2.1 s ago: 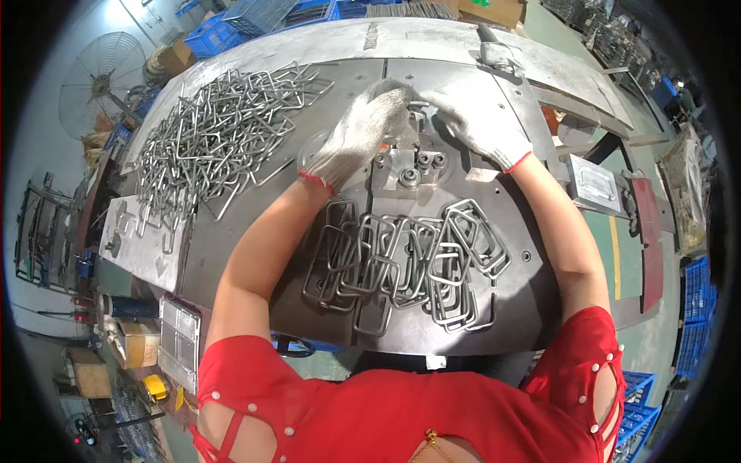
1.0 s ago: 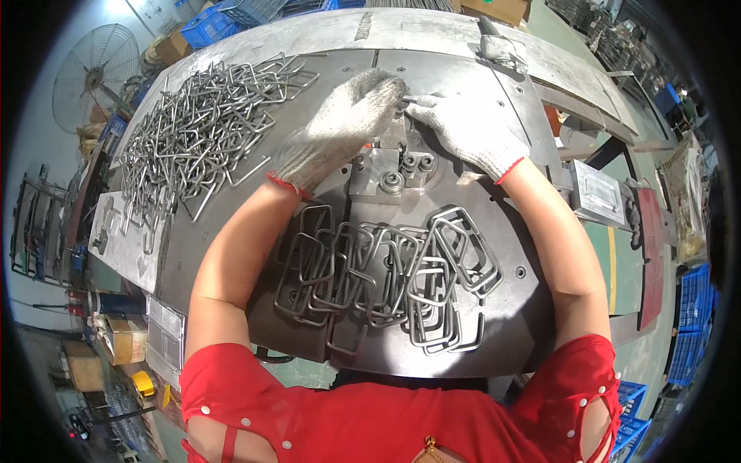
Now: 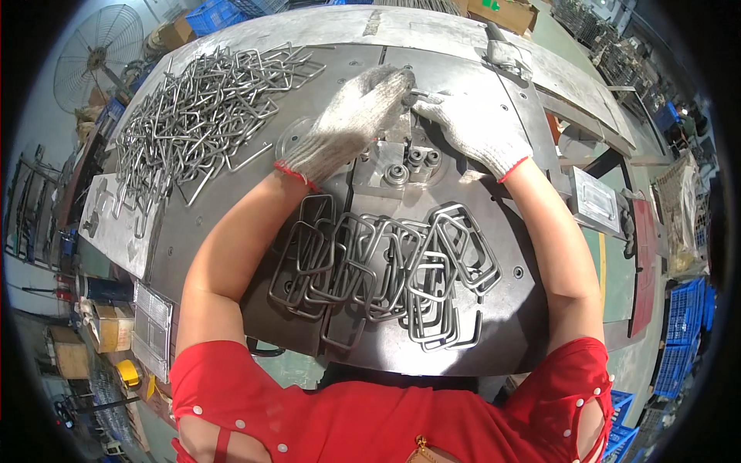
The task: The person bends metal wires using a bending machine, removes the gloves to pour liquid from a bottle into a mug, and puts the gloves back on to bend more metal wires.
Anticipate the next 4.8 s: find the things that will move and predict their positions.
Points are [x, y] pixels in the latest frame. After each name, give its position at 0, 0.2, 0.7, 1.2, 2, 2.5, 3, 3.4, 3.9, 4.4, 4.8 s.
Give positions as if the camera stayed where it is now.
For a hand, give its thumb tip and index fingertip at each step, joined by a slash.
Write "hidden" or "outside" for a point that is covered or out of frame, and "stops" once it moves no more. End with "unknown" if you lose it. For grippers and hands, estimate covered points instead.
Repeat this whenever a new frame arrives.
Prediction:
bent steel wire loop: [412, 120] [412, 121] [412, 121] [412, 122] [414, 124] [417, 123] [418, 124] [418, 122] [414, 110] [409, 113] [294, 230]
bent steel wire: hidden hidden hidden hidden hidden hidden hidden hidden [239, 154] [240, 164] [252, 137]
U-shaped steel wire: [413, 93] [414, 94] [415, 93] [416, 93] [301, 132] [249, 158] [241, 126] hidden hidden hidden hidden
left hand: [395, 97]/[401, 79] [396, 98]/[404, 77] [396, 105]/[407, 80] [396, 108]/[407, 76] [285, 35]/[290, 26] [236, 168]/[242, 152] [230, 144]/[231, 133] [188, 109]/[197, 106] [222, 123]/[224, 115] [228, 110]/[236, 97] [222, 98]/[226, 77]
right hand: [441, 114]/[423, 106] [439, 114]/[421, 104] [441, 114]/[421, 105] [443, 113]/[419, 103] [448, 117]/[423, 103] [452, 120]/[422, 100] [453, 118]/[425, 100] [455, 117]/[424, 100] [417, 89]/[408, 83] [376, 87]/[404, 90] [260, 167]/[298, 151]

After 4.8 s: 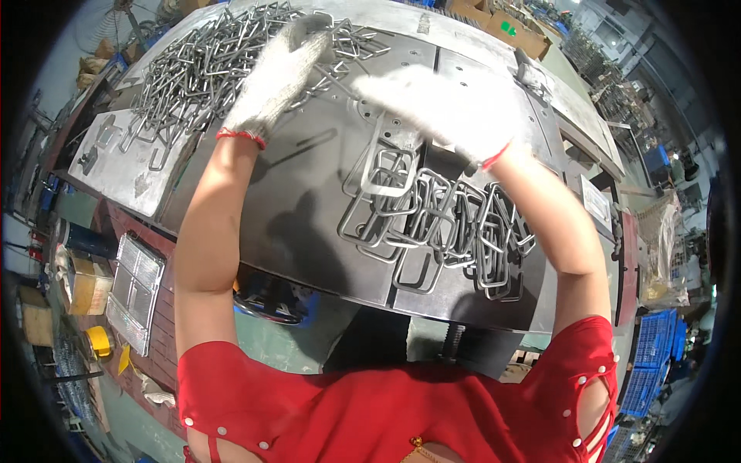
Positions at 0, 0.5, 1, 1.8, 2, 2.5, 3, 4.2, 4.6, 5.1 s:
bent steel wire loop: [388, 169] [303, 203] stops
bent steel wire: [336, 83] [378, 82] [469, 77] [461, 93] [459, 95] [449, 100] [453, 114] stops
U-shaped steel wire: hidden [339, 71] [332, 90] [337, 88] [336, 88] [338, 88] [410, 76] [455, 80] [458, 81] [437, 79]
left hand: [327, 36]/[322, 23] [346, 46]/[349, 36] [353, 51]/[363, 52] [344, 47]/[352, 52] [343, 49]/[350, 52] [341, 47]/[348, 52] [417, 26]/[419, 40] [451, 68]/[443, 86] [452, 69]/[440, 86] [414, 101]/[426, 73]
right hand: [376, 101]/[389, 104] [424, 70]/[417, 84] [486, 62]/[476, 61] [476, 66]/[461, 56] [475, 71]/[461, 57] [479, 92]/[467, 80] [476, 109]/[462, 100] stops

